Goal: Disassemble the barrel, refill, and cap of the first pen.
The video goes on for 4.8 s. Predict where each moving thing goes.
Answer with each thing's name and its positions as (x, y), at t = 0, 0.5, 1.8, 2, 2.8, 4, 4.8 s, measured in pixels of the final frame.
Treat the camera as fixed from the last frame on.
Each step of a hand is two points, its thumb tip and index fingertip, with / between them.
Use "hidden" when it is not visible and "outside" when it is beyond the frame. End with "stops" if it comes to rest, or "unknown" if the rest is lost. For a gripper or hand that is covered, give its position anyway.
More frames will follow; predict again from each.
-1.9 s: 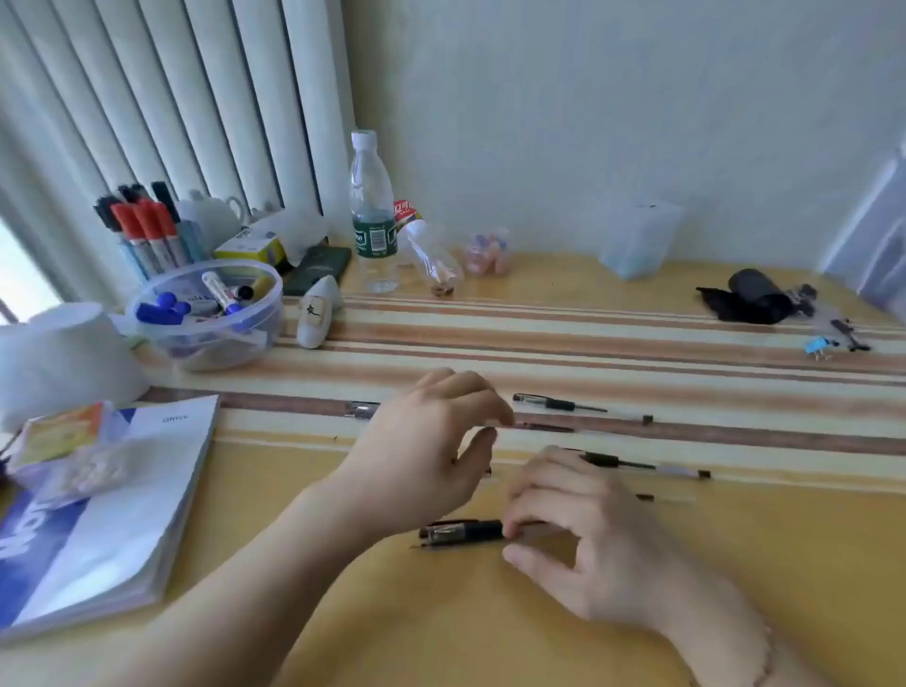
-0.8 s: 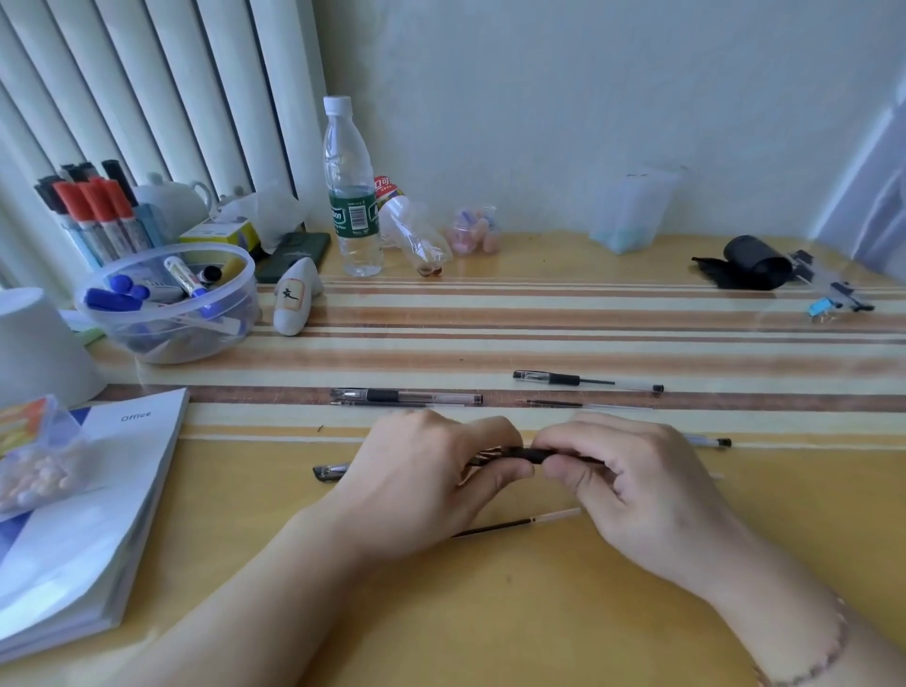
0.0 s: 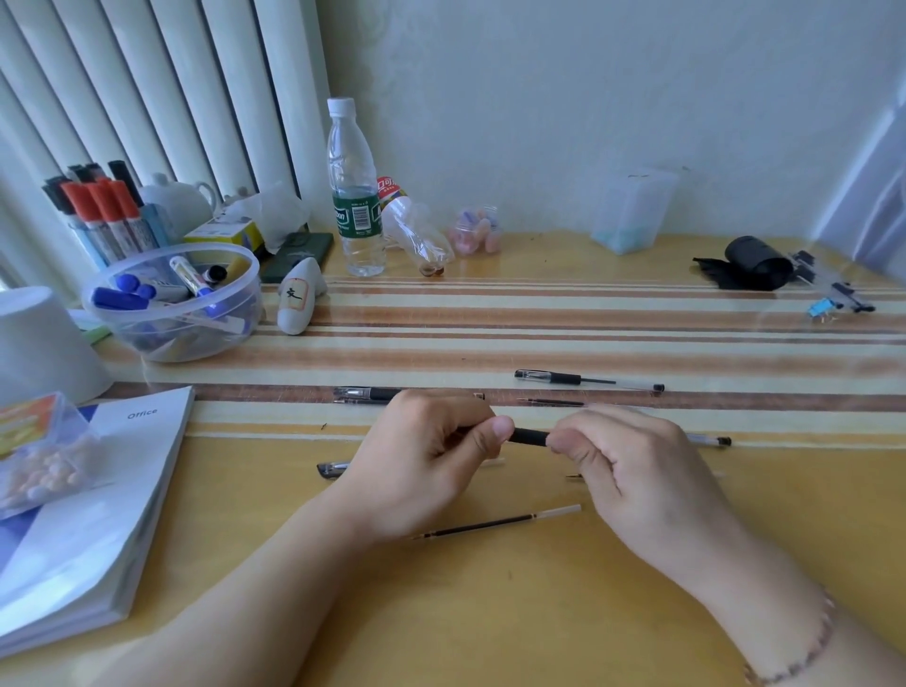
clear gel pen barrel with black grip: (546, 441) (618, 429) (627, 437) (621, 444) (618, 410) (629, 424) (602, 442)
black ink refill: (500, 523) (500, 523) (532, 404) (525, 418) (490, 368) (497, 384) (515, 398)
black ink refill: hidden (499, 397) (541, 524) stops
clear pen cap with black clip: hidden hidden (402, 397) (417, 408) hidden hidden (428, 410)
left hand: (510, 411)/(481, 457) (445, 369)/(438, 403) (468, 389)/(460, 398) (484, 408)/(485, 403) (436, 350)/(440, 358) (445, 359)/(445, 374) (498, 420)/(483, 409)
right hand: (551, 434)/(546, 445) (575, 449)/(584, 425) (593, 436)/(592, 434) (587, 447)/(585, 451) (605, 412)/(570, 390) (601, 416)/(566, 399) (570, 443)/(547, 431)

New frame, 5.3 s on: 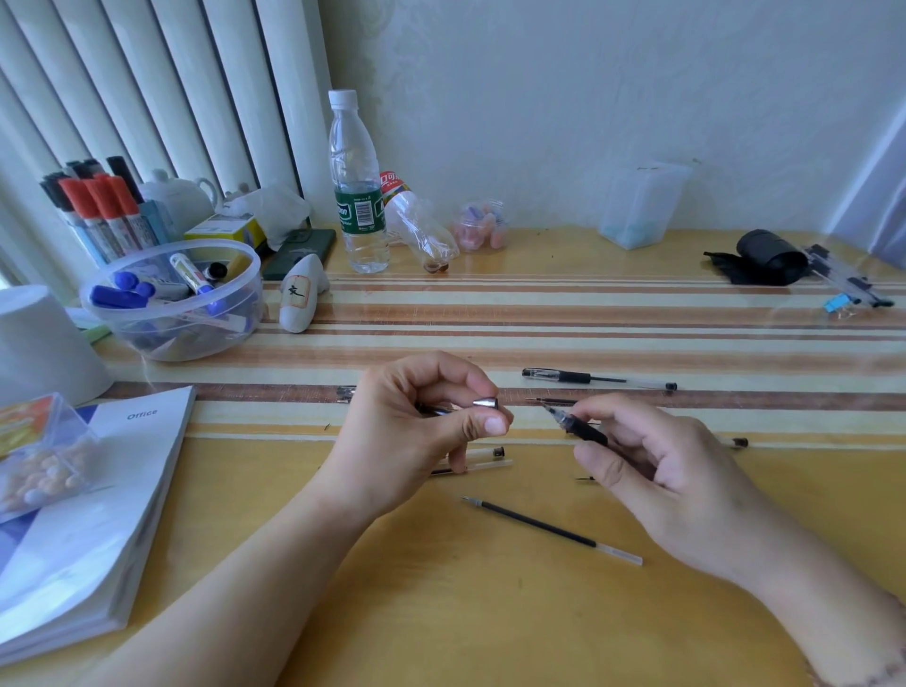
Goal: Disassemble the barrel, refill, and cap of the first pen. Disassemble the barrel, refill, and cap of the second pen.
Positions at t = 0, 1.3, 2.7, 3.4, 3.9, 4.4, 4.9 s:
clear gel pen barrel with black grip: (600, 439) (591, 467) (591, 452) (572, 467) (559, 512) (553, 536) (553, 536)
clear gel pen barrel with black grip: (435, 456) (435, 456) (435, 456) (435, 456) (435, 456) (432, 454) (445, 425)
clear pen cap with black clip: (436, 412) (472, 441) (478, 416) (514, 450) (477, 494) (464, 521) (464, 521)
left hand: (518, 422)/(492, 402) (540, 462)/(523, 448) (522, 431)/(514, 397) (541, 456)/(558, 403) (438, 475)/(434, 438) (449, 460)/(438, 449) (460, 427)/(458, 427)
right hand: (582, 455)/(561, 431) (556, 476)/(552, 450) (574, 460)/(569, 448) (545, 477)/(549, 469) (521, 534)/(531, 510) (527, 495)/(526, 481) (518, 462)/(506, 426)

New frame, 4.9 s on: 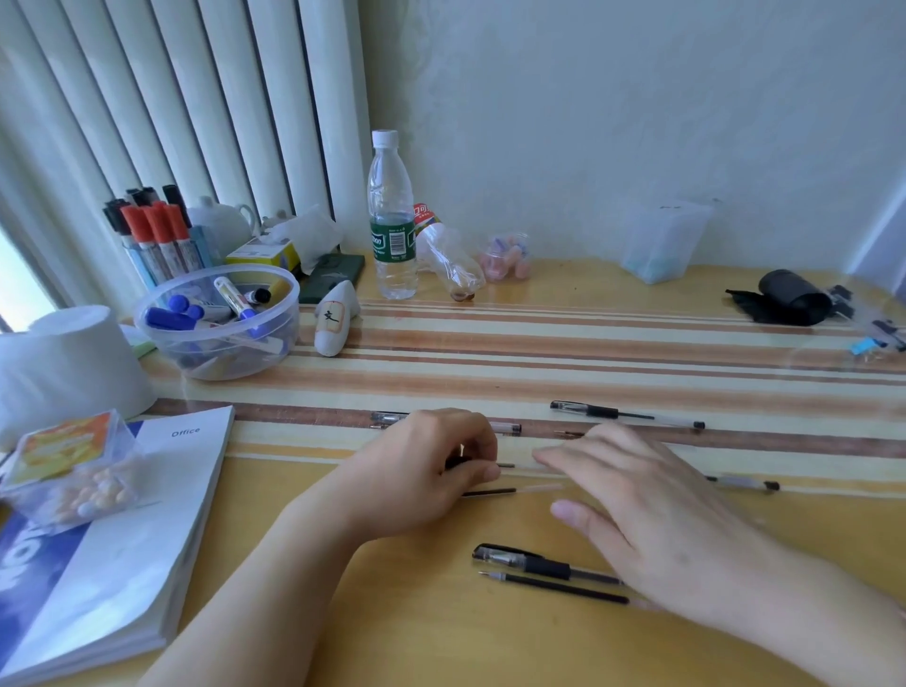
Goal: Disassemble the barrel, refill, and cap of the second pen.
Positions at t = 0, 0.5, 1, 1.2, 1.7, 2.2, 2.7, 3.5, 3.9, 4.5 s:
clear gel pen barrel with black grip: (503, 466) (510, 426) (557, 419) (553, 426) (544, 431) (602, 403) (612, 441) (580, 481) (588, 441) (604, 434)
black ink refill: (490, 492) (490, 492) (490, 492) (490, 492) (490, 492) (490, 492) (490, 492) (419, 377) (471, 416) (497, 423)
black ink refill: hidden hidden hidden hidden hidden (487, 390) (523, 423) (513, 473) (498, 508) (498, 508)
clear pen cap with black clip: hidden hidden (461, 425) (450, 420) (422, 409) (396, 398) (431, 428) hidden hidden (443, 417)
left hand: (494, 461)/(492, 460) (499, 439)/(492, 451) (501, 425)/(488, 439) (493, 418)/(470, 449) (488, 410)/(479, 447) (440, 375)/(434, 409) (481, 405)/(473, 439) (395, 377)/(400, 379) (439, 408)/(446, 417) (460, 419)/(467, 426)
right hand: (554, 500)/(539, 461) (519, 432)/(512, 446) (567, 413)/(555, 436) (561, 415)/(551, 435) (538, 434)/(541, 441) (584, 415)/(588, 410) (560, 447)/(549, 437) (532, 490)/(529, 484) (554, 453)/(539, 461) (563, 424)/(535, 414)

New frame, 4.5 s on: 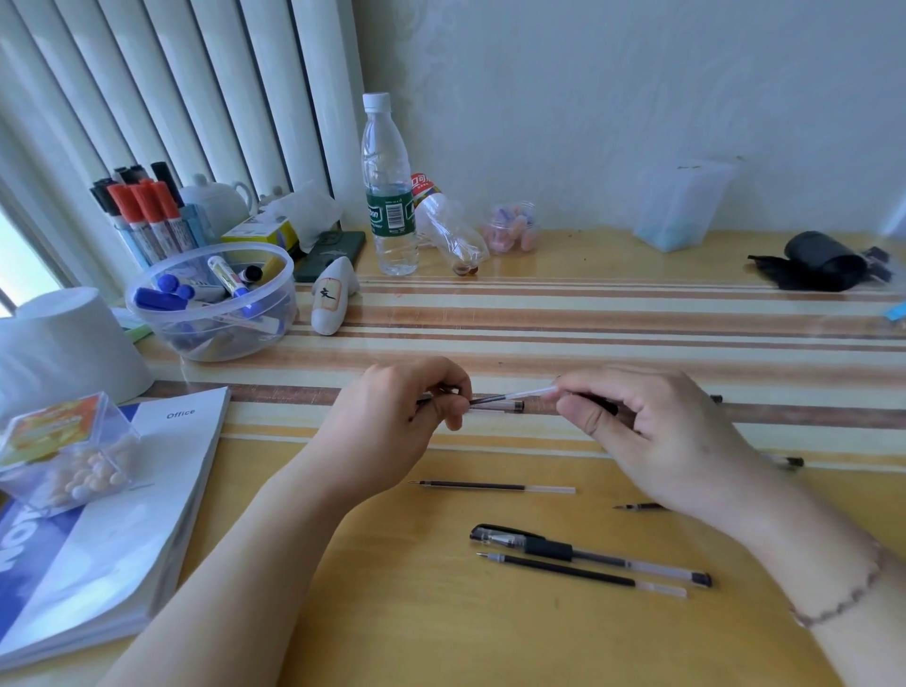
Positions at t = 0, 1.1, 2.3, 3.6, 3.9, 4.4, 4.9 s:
clear gel pen barrel with black grip: (606, 407) (614, 395) (579, 434) (557, 422) (578, 395) (575, 398) (557, 427)
black ink refill: (495, 398) (582, 271) hidden hidden hidden hidden hidden
clear pen cap with black clip: (436, 392) (403, 375) hidden hidden (457, 388) (485, 393) (485, 426)
left hand: (458, 395)/(465, 402) (481, 375)/(478, 369) (524, 435)/(508, 422) (500, 424)/(499, 407) (444, 400)/(471, 343) (468, 402)/(499, 381) (474, 424)/(518, 392)
right hand: (565, 398)/(536, 388) (590, 357)/(558, 354) (536, 455)/(533, 422) (546, 419)/(551, 437) (566, 409)/(556, 386) (568, 408)/(556, 388) (541, 446)/(524, 425)

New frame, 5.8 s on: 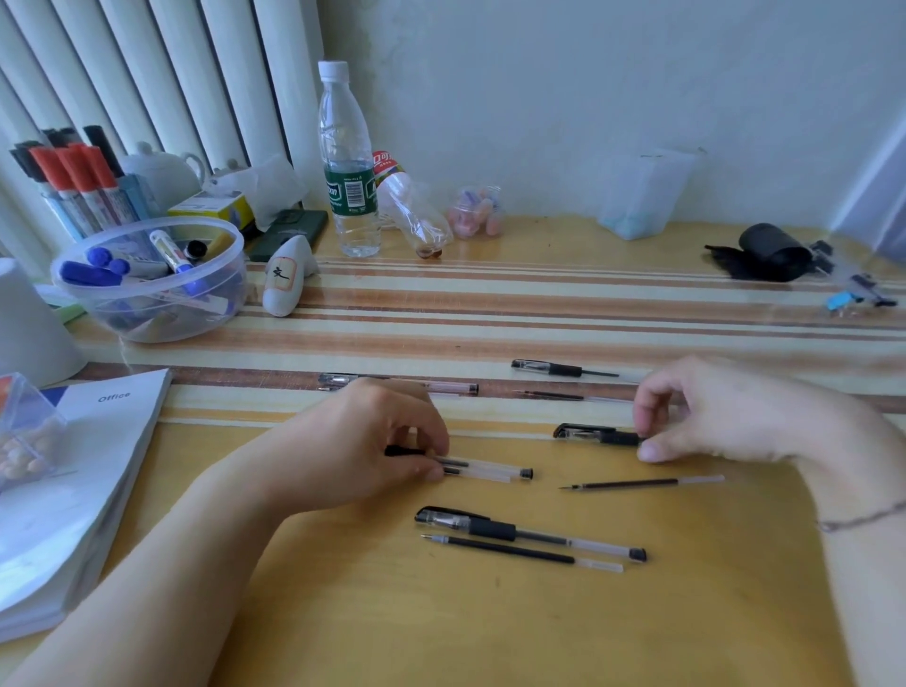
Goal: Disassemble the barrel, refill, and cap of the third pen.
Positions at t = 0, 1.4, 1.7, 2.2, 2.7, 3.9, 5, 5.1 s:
clear gel pen barrel with black grip: (444, 462) (412, 466) stops
clear gel pen barrel with black grip: (640, 439) (527, 396) (519, 392) (568, 385) (571, 386) (637, 354) (619, 313) (607, 331)
black ink refill: (644, 483) (644, 483) (644, 483) (644, 483) (644, 483) (610, 482) (514, 359) (508, 346)
black ink refill: hidden hidden hidden (486, 376) (478, 384) (570, 365) (603, 467) (603, 467)
clear pen cap with black clip: (576, 432) hidden hidden (408, 383) (416, 389) hidden (402, 376) (394, 372)
left hand: (448, 473)/(450, 460) (477, 378)/(462, 405) (471, 366)/(437, 420) (458, 370)/(454, 394) (451, 373)/(448, 398) (553, 450)/(537, 445) (453, 369)/(455, 377) (443, 358)/(447, 370)
right hand: (631, 458)/(640, 439) (518, 397)/(507, 405) (512, 380)/(507, 400) (517, 401)/(543, 380) (527, 403)/(551, 383) (585, 386)/(593, 390) (616, 290)/(584, 347) (601, 310)/(570, 331)

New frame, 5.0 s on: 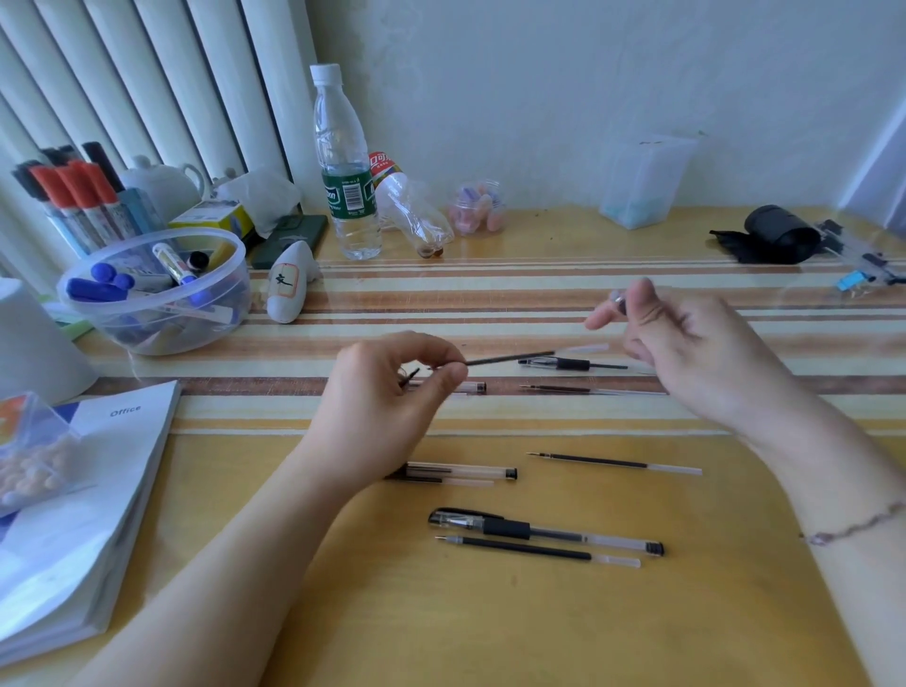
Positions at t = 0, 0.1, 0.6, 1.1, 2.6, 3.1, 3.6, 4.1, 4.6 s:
clear gel pen barrel with black grip: (626, 306) (614, 325) (628, 337) (629, 353) (549, 396) (542, 393) (562, 368) (552, 373) (551, 400)
black ink refill: (521, 356) (515, 343) (513, 346) (506, 367) hidden hidden hidden hidden hidden
clear pen cap with black clip: (409, 378) (400, 374) (401, 375) (409, 382) hidden hidden (438, 383) (462, 382) (470, 394)
left hand: (460, 368)/(462, 376) (450, 358)/(454, 370) (448, 359)/(449, 372) (452, 371)/(454, 379) (502, 404)/(493, 405) (487, 396)/(481, 385) (458, 400)/(453, 376) (476, 392)/(476, 384) (496, 405)/(500, 381)
right hand: (621, 282)/(591, 341) (607, 303)/(576, 325) (591, 341)/(572, 337) (587, 356)/(563, 357) (521, 412)/(531, 403) (516, 391)/(522, 403) (542, 384)/(539, 366) (532, 386)/(529, 369) (526, 411)/(516, 396)

